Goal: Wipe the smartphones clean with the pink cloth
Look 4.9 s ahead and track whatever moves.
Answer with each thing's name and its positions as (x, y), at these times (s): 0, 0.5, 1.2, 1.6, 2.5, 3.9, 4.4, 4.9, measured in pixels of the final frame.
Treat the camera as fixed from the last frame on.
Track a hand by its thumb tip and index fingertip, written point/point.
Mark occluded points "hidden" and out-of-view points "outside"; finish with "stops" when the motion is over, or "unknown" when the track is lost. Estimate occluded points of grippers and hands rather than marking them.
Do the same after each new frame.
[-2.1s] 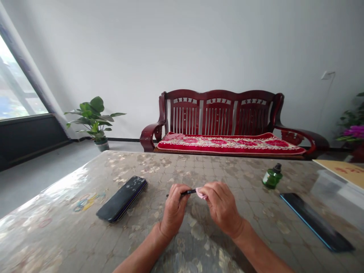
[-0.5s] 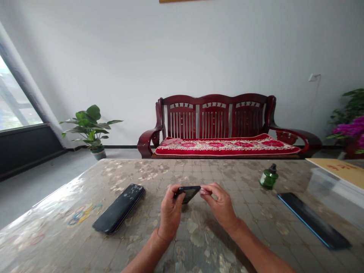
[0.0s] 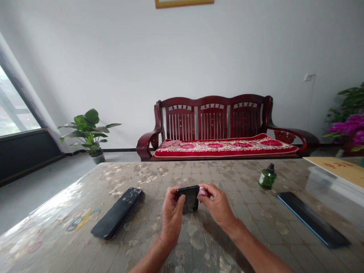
small pink cloth: (202, 192) (204, 193) (196, 196) (199, 198) (197, 195) (183, 207) (211, 185) (208, 188)
left hand: (182, 194)/(180, 191) (184, 195)/(184, 188) (186, 201)/(188, 200) (181, 211)/(181, 211) (181, 210)/(182, 214) (181, 210)/(182, 216) (180, 209)/(183, 201) (180, 208)/(182, 198)
right hand: (200, 196)/(196, 189) (201, 196)/(197, 192) (198, 196)/(191, 193) (203, 198)/(195, 193) (200, 198)/(193, 194) (187, 206)/(180, 203) (212, 184)/(208, 185) (209, 186)/(205, 185)

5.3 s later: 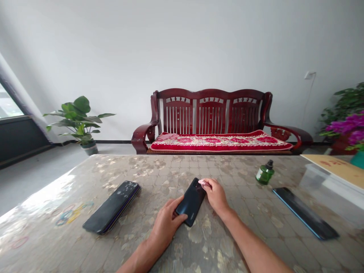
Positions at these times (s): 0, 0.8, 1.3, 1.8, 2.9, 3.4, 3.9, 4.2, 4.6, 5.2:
dark teal smartphone: (192, 202) (199, 209) (198, 208) stops
small pink cloth: (202, 184) (198, 187) (198, 191) (200, 189) stops
left hand: (183, 215)/(186, 198) (195, 236)/(199, 216) (195, 235)/(197, 216) (196, 232)/(198, 216) (196, 229)/(200, 216) stops
right hand: (204, 183)/(200, 182) (201, 187)/(195, 188) (201, 191)/(195, 192) (203, 190)/(198, 193) (205, 194)/(200, 197) (205, 191)/(200, 194) stops

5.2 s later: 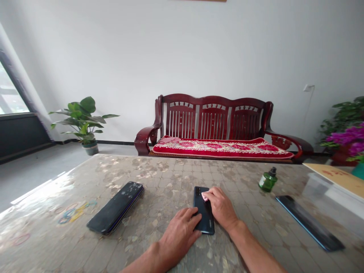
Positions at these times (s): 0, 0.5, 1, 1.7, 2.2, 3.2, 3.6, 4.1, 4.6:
dark teal smartphone: (204, 210) (203, 209) (203, 209) (203, 210) (200, 210) (205, 217) stops
left hand: (198, 233)/(204, 219) (198, 234)/(204, 219) (198, 232)/(203, 218) (198, 232)/(203, 219) (195, 232)/(201, 219) (201, 249)/(206, 230) (201, 247)/(206, 228) (201, 245)/(207, 228) (203, 244)/(207, 228)
right hand: (208, 197)/(202, 197) (209, 197)/(202, 198) (207, 195)/(200, 196) (206, 196)/(200, 197) (205, 195)/(198, 197) (208, 193)/(202, 198) (210, 200)/(201, 202) (211, 201)/(203, 205) (212, 203)/(203, 206)

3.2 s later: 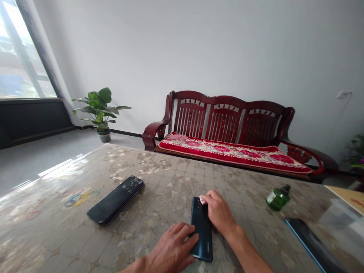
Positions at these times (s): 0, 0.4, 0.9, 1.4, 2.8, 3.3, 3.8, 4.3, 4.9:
small pink cloth: (203, 199) (203, 206) (203, 208) (202, 210) (196, 212) (201, 208) (203, 208) (203, 208) (206, 201)
left hand: (193, 261)/(201, 241) (194, 258)/(202, 239) (194, 257)/(203, 240) (196, 255)/(203, 239) (200, 253)/(197, 253) (198, 253)/(196, 252) (199, 252)/(197, 253) (199, 251)/(198, 250) (198, 250)/(196, 249)
right hand: (208, 201)/(201, 205) (209, 209)/(200, 210) (210, 210)/(201, 213) (211, 213)/(201, 214) (205, 216)/(195, 218) (206, 213)/(198, 215) (210, 212)/(200, 213) (209, 210)/(201, 213) (209, 200)/(203, 205)

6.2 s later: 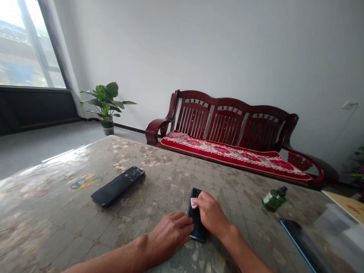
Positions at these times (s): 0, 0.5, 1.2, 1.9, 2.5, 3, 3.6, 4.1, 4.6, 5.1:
dark teal smartphone: (197, 215) (197, 214) (195, 216) (199, 204) (195, 203) stops
small pink cloth: (194, 202) (195, 213) (195, 214) (206, 199) (209, 201) (196, 199) (189, 195) (194, 198) (201, 202) (201, 200)
left hand: (193, 237)/(193, 237) (188, 222)/(193, 222) (189, 205)/(208, 203) (189, 211)/(190, 195) (183, 216)/(185, 192) stops
right hand: (201, 203)/(194, 209) (204, 216)/(193, 217) (204, 218)/(195, 219) (211, 203)/(204, 199) (211, 203)/(206, 202) (201, 200)/(194, 202) (195, 195)/(189, 198) (199, 199)/(193, 201) (203, 196)/(199, 198) (202, 202)/(197, 200)

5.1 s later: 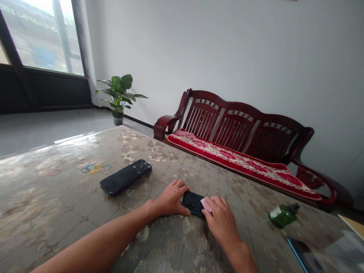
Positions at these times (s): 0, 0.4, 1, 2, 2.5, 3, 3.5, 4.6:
small pink cloth: (206, 204) (202, 201) (201, 204) (209, 197) (218, 209) (218, 215) (203, 211) (211, 207)
right hand: (206, 206)/(202, 203) (206, 205)/(199, 202) (205, 209)/(198, 205) (212, 200)/(206, 197) (223, 212)/(216, 210) (223, 221)/(215, 216) (209, 218)/(200, 212) (217, 212)/(207, 210)

